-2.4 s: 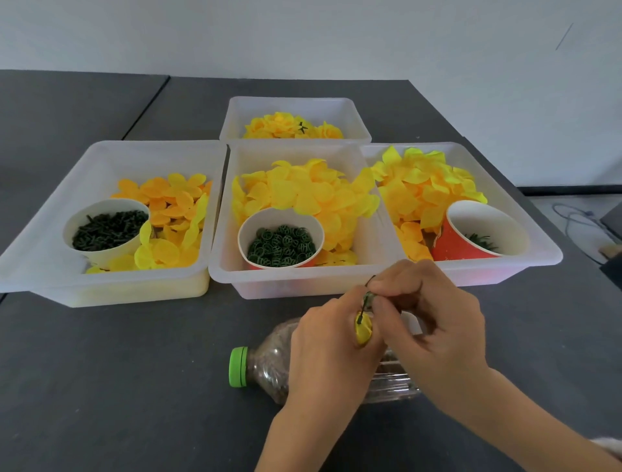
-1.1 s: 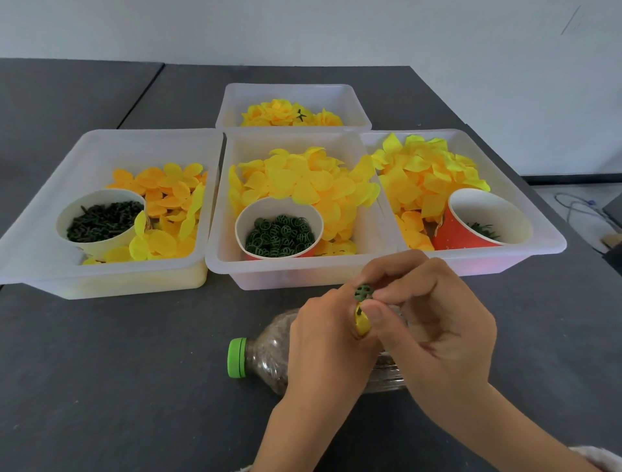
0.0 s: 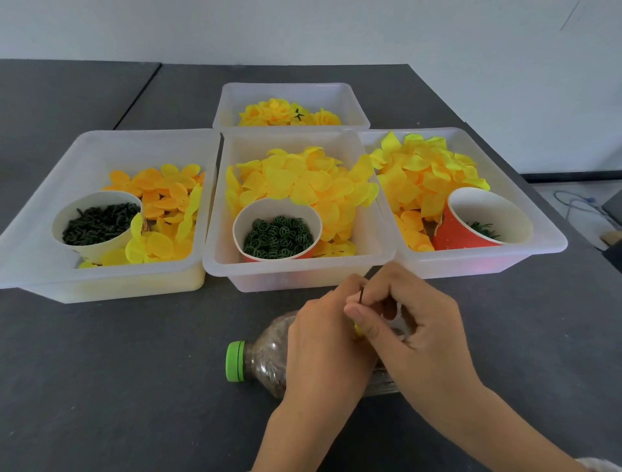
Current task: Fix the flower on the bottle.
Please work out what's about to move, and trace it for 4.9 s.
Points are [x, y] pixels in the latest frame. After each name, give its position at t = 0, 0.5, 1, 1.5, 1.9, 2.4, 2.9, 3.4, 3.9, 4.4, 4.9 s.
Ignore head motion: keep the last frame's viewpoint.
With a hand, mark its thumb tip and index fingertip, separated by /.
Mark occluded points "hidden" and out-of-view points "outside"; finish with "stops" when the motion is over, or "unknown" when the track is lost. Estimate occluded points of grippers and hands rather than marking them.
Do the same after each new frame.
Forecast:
yellow rounded petal layer: hidden hidden [364, 175] [383, 139] [343, 171] [354, 189] [369, 139] [376, 281] [366, 307] [368, 357] [368, 357]
yellow rounded petal layer: hidden hidden hidden hidden hidden hidden [361, 203] [361, 203] [361, 203] [361, 203] [345, 201]
left hand: [379, 321]/[393, 311] [387, 338]/[383, 293] [381, 326]/[370, 295] [399, 362]/[349, 284] [313, 196]/[307, 177] [346, 188]/[333, 157] [347, 153]/[340, 101] [319, 250]/[343, 209] [322, 284]/[335, 243] [304, 285]/[305, 252] [303, 237]/[306, 220]
right hand: [345, 303]/[356, 307] [340, 321]/[350, 313] [364, 168]/[371, 161] [394, 124]/[404, 135] [362, 147]/[358, 163] [367, 164]/[382, 191] [385, 130]/[378, 146] [419, 258]/[426, 311] [398, 286]/[395, 325] [408, 241]/[415, 267] [364, 208]/[352, 183]

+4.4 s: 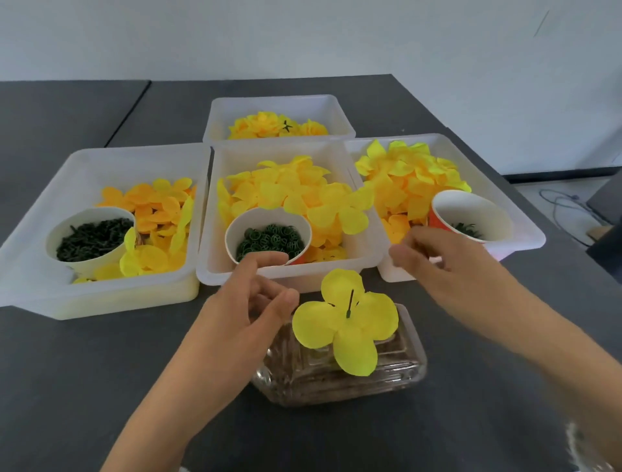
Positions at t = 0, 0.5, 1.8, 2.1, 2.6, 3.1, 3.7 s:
yellow rounded petal layer: [342, 206] [333, 208] [355, 290] [356, 292] [350, 314] [348, 324] [348, 324]
left hand: [294, 289]/[295, 258] [290, 243]/[293, 227] [313, 299]/[305, 343] [320, 306]/[309, 344] [326, 326]/[318, 345] [300, 333]/[292, 327] [277, 327]/[277, 321]
right hand: [391, 242]/[399, 268] [351, 213]/[339, 190] [384, 248]/[389, 285] [388, 248]/[395, 287] [360, 273]/[382, 302] [384, 264]/[387, 295] [373, 200]/[379, 184]

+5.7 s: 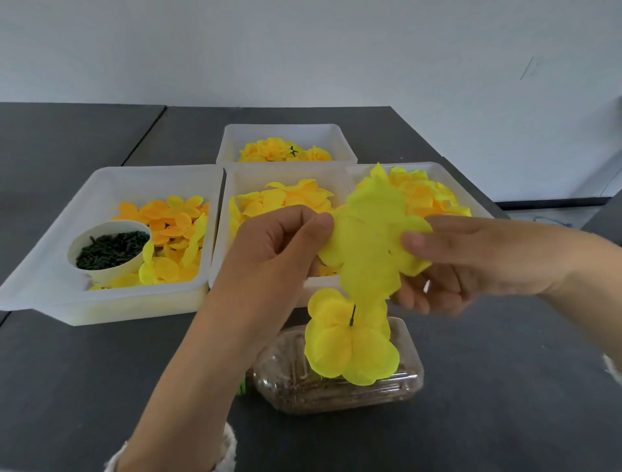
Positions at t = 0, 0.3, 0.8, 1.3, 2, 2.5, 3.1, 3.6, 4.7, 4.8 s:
yellow pointed petal layer: hidden [369, 268] [360, 299] [360, 302] [357, 300] [354, 303] [350, 325] stops

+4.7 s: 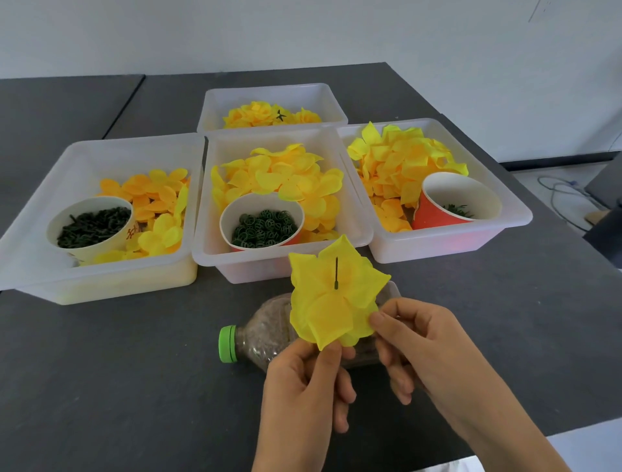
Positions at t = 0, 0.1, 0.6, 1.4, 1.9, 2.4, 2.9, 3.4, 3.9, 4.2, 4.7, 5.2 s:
yellow pointed petal layer: hidden hidden hidden hidden hidden hidden hidden hidden hidden hidden [391, 170] [346, 172]
yellow pointed petal layer: hidden hidden hidden hidden hidden hidden hidden hidden hidden hidden [405, 103] [444, 57]
left hand: [332, 339]/[349, 356] [331, 340]/[348, 357] [333, 341]/[348, 359] [286, 245]/[279, 294] [287, 269]/[288, 310] [353, 293]/[356, 263] [345, 303]/[353, 248] [307, 263]/[326, 217] [269, 243]/[294, 214] [252, 246]/[283, 225] [282, 188]/[306, 175] [340, 134]/[351, 146]
right hand: [368, 316]/[369, 339] [369, 313]/[371, 335] [372, 315]/[374, 337] [380, 270]/[387, 305] [375, 297]/[373, 313] [487, 178]/[476, 196] [434, 149]/[429, 160] [389, 208]/[386, 178] [395, 196]/[394, 161] [399, 167]/[397, 167] [383, 99]/[386, 107] [404, 107]/[410, 70]

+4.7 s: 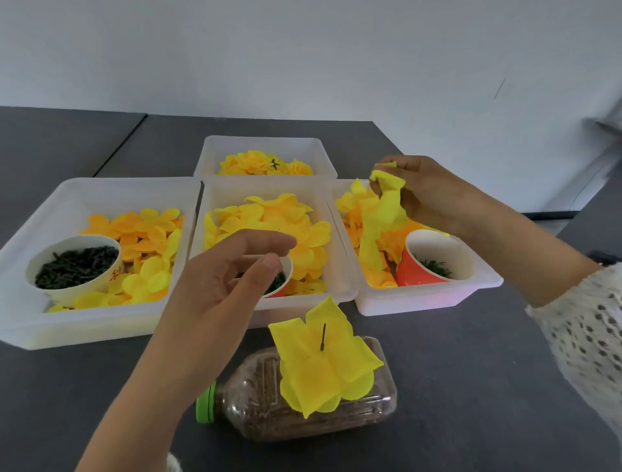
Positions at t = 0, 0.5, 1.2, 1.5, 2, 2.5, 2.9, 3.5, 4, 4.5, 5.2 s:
yellow pointed petal layer: [376, 234] [337, 248] [301, 255] [309, 243] [335, 310] [333, 322] [331, 326] [323, 347] [322, 351] stops
yellow pointed petal layer: [389, 190] [418, 216] [449, 355] [425, 412] [425, 412] [425, 412] [425, 412] [425, 412] [425, 412] [425, 412] [481, 366]
left hand: [278, 258]/[300, 244] [334, 224]/[341, 219] [307, 257]/[305, 226] [324, 253]/[307, 232] [310, 284]/[312, 281] [273, 316]/[292, 378] [283, 341]/[272, 389] [288, 355]/[274, 404] [285, 360]/[284, 395] [218, 309]/[239, 334] [294, 339]/[303, 356]
right hand: [370, 172]/[372, 180] [388, 200]/[393, 174] [410, 334]/[416, 350] [394, 291]/[385, 291] [359, 272]/[374, 310] [356, 284]/[368, 328] [354, 288]/[371, 328] [340, 321]/[358, 352] [379, 316]/[382, 339] [426, 395]/[443, 382] [478, 345]/[468, 338]

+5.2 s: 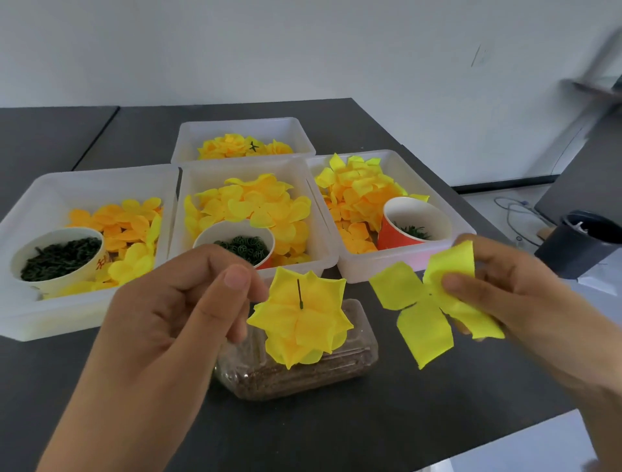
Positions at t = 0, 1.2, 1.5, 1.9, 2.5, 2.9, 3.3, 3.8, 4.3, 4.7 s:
yellow pointed petal layer: [433, 296] [274, 298] [305, 311] [296, 249] [305, 284] [302, 286] [299, 300] [301, 307] stops
left hand: [250, 272]/[270, 298] [270, 257]/[306, 255] [314, 246]/[323, 289] [252, 235]/[239, 301] [272, 278]/[255, 322] [263, 279]/[244, 319] [269, 283]/[254, 328] [273, 297]/[260, 324] [273, 301]/[256, 329] [316, 310]/[311, 277]
right hand: [438, 284]/[428, 279] [390, 269]/[364, 224] [335, 244]/[325, 259] [323, 210]/[328, 238] [331, 255]/[346, 289] [325, 253]/[354, 287] [332, 264]/[351, 294] [328, 289]/[348, 319] [335, 296]/[345, 324] [341, 293]/[345, 321]

